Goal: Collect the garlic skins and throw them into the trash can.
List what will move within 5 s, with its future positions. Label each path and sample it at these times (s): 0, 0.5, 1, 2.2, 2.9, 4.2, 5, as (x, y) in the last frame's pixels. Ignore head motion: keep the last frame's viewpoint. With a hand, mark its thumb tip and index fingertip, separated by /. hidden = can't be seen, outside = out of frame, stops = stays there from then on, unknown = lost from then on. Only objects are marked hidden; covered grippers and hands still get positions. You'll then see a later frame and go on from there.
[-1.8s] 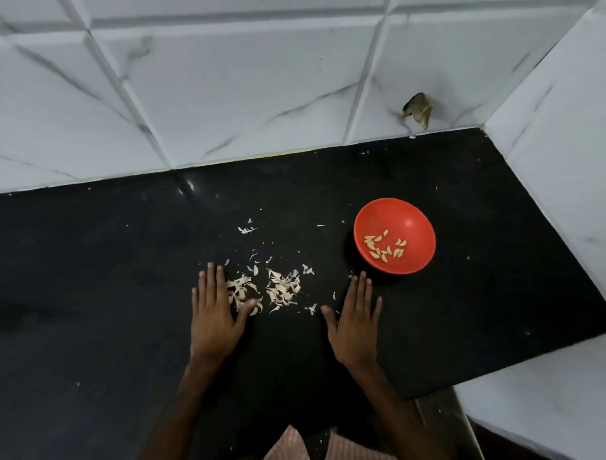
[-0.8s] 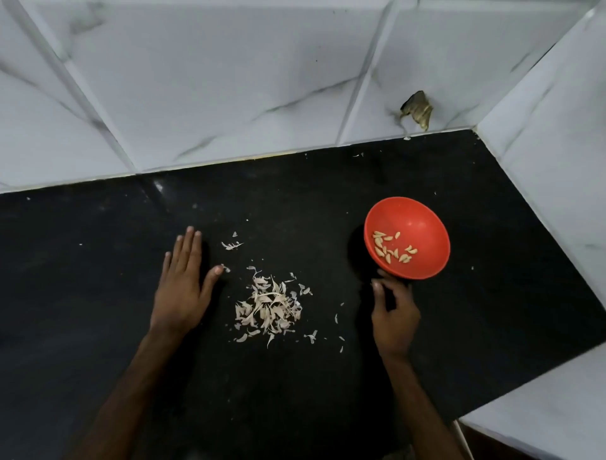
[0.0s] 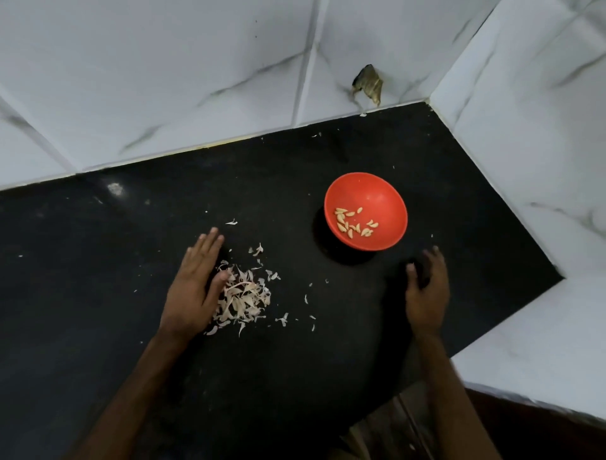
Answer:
pile of garlic skins: (242, 297) (253, 307) (239, 314) (204, 322) (176, 319) (146, 316) (91, 343)
left hand: (225, 269)/(220, 236) (248, 305)/(245, 268) (226, 300)/(221, 268) (129, 336)/(150, 312) (119, 299)/(175, 269) (117, 298)/(113, 294) (60, 329)/(52, 320)
right hand: (407, 269)/(417, 256) (258, 316)/(267, 280) (262, 291)/(275, 262) (182, 345)/(190, 293) (163, 291)/(151, 317) (185, 273)/(189, 244) (190, 350)/(176, 332)

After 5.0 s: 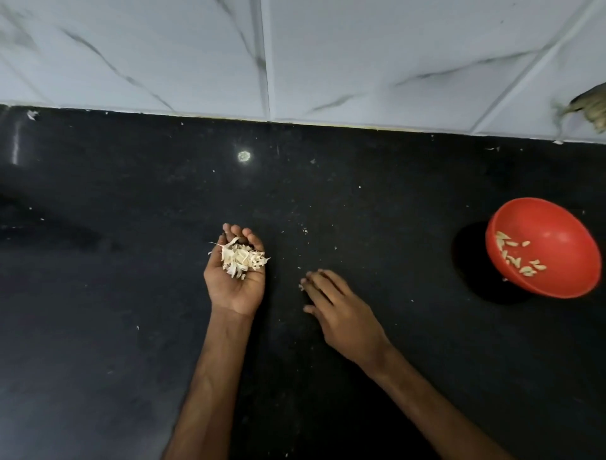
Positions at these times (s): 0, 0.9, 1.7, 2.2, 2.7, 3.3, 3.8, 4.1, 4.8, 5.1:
pile of garlic skins: (241, 259) (272, 262) (137, 276) (148, 279) (144, 289) (153, 288) (137, 299) (150, 308) (194, 310) (203, 303)
left hand: (230, 236)/(234, 225) (262, 235)/(267, 226) (124, 254)/(118, 243) (134, 252)/(130, 241) (129, 263)/(126, 254) (138, 262)/(137, 252) (121, 274)/(119, 264) (134, 283)/(131, 274) (184, 279)/(188, 268) (190, 276)/(195, 267)
right hand: (309, 304)/(303, 282) (316, 243)/(309, 236) (234, 276)/(221, 258) (278, 219)/(287, 188) (198, 219)/(186, 198) (268, 252)/(270, 249) (206, 288)/(191, 265) (274, 301)/(257, 296) (185, 288)/(186, 290) (223, 282)/(199, 271)

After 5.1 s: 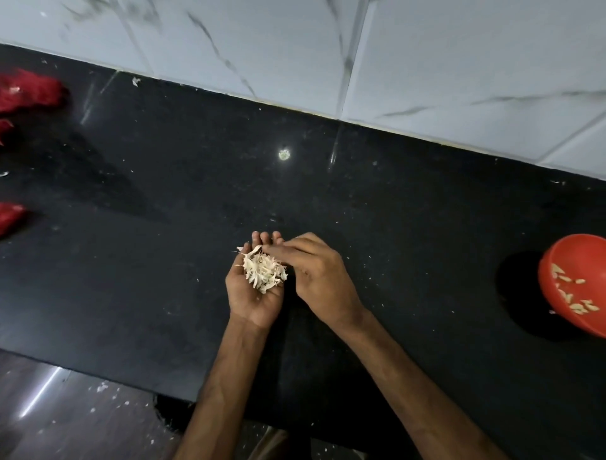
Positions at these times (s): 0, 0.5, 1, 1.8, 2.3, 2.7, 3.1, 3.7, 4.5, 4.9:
pile of garlic skins: (262, 269) (185, 268) (207, 283) (219, 276) (174, 277) (191, 282) (202, 289) (195, 281) (196, 280) (188, 278)
left hand: (254, 244)/(263, 235) (177, 240)/(177, 231) (198, 258)/(200, 249) (210, 249)/(213, 239) (162, 251)/(164, 240) (181, 257)/(183, 247) (197, 260)/(199, 251) (185, 254)/(187, 246) (185, 253)/(186, 244) (176, 251)/(176, 243)
right hand: (288, 252)/(271, 238) (212, 250)/(228, 213) (305, 290)/(287, 287) (291, 258)/(282, 239) (240, 257)/(232, 230) (284, 283)/(264, 281) (208, 278)/(190, 260) (268, 280)/(305, 226) (267, 278)/(308, 207) (253, 278)/(291, 203)

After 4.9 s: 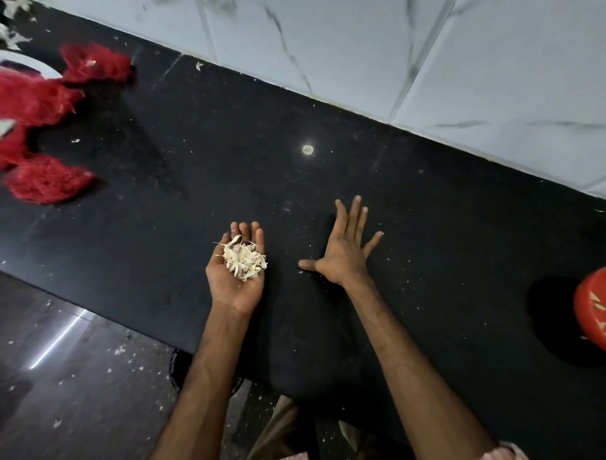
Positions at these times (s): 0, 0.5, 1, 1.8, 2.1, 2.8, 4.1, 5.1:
pile of garlic skins: (244, 259) (249, 262) (249, 255) (262, 244) (261, 245) (240, 282) (120, 418) (189, 371)
left hand: (234, 233)/(240, 225) (239, 234)/(245, 226) (240, 229)/(247, 220) (255, 217)/(262, 208) (255, 218)/(263, 209) (230, 254)/(236, 246) (106, 402)/(103, 400) (180, 383)/(206, 367)
right hand: (297, 267)/(341, 200) (314, 277)/(359, 209) (299, 252)/(340, 188) (356, 216)/(411, 185) (337, 211)/(386, 175) (307, 238)/(343, 185) (150, 400)/(143, 405) (214, 372)/(217, 369)

